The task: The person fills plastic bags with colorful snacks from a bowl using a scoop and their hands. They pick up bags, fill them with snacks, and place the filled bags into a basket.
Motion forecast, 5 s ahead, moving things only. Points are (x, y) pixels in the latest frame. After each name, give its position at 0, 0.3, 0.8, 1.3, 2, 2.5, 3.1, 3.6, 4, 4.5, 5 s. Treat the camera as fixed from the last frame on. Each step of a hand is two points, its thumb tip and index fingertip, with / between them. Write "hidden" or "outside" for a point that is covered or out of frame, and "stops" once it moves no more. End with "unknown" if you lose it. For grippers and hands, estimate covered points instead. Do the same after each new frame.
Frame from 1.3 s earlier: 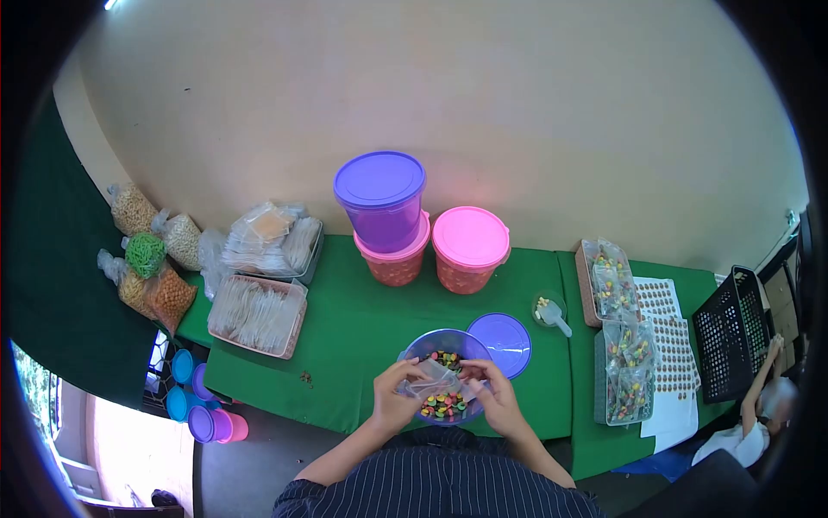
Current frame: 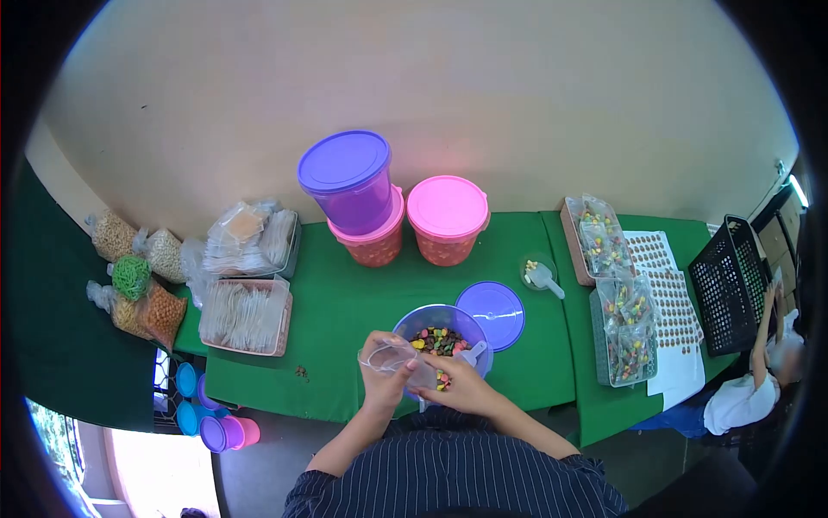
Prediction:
clear plastic zip bag: (401, 365) (377, 357) (384, 355) (416, 358) (416, 358) (404, 351) (376, 347) (442, 352) (453, 357) (423, 340) (372, 344)
translucent plastic scoop: (471, 354) (471, 354) (452, 372) (454, 366) (457, 359) (454, 354) (480, 341) (500, 338) (489, 345) (515, 333) (454, 370)
purple tub of colorful snacks: (441, 351) (441, 351) (441, 351) (462, 361) (466, 363) (458, 360) (440, 352) stops
left hand: (417, 362)/(395, 343) (392, 351)/(368, 337) (404, 355)/(386, 342) (431, 367)/(421, 348) (430, 367)/(418, 347) (416, 359)/(401, 342) (406, 351)/(364, 324) (463, 372)/(445, 329) (472, 377)/(462, 335) (450, 348)/(427, 314) (359, 339)/(360, 297)
right hand: (417, 399)/(414, 355) (417, 401)/(415, 349) (460, 375)/(471, 374) (475, 346)/(477, 341) (456, 353)/(451, 354) (476, 339)/(466, 341) (522, 328)/(510, 325) (550, 327)/(537, 321) (521, 337)/(520, 330) (550, 335)/(549, 327) (467, 362)/(463, 353)

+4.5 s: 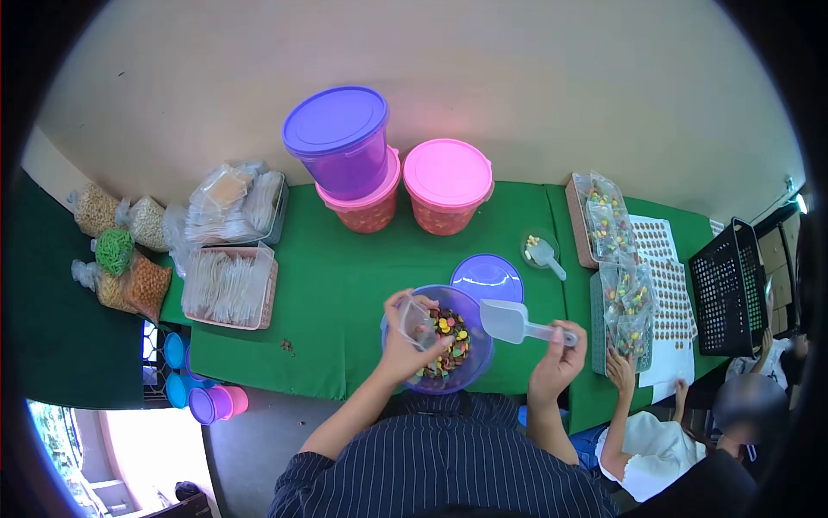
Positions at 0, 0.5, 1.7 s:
clear plastic zip bag: (418, 326) (361, 333) (437, 378)
translucent plastic scoop: (520, 325) (450, 358) hidden
left hand: (448, 337)/(423, 296) (346, 330)/(348, 277) (418, 344)/(429, 337)
right hand: (558, 331)/(558, 322) (464, 350)/(460, 340) (472, 339)/(449, 332)

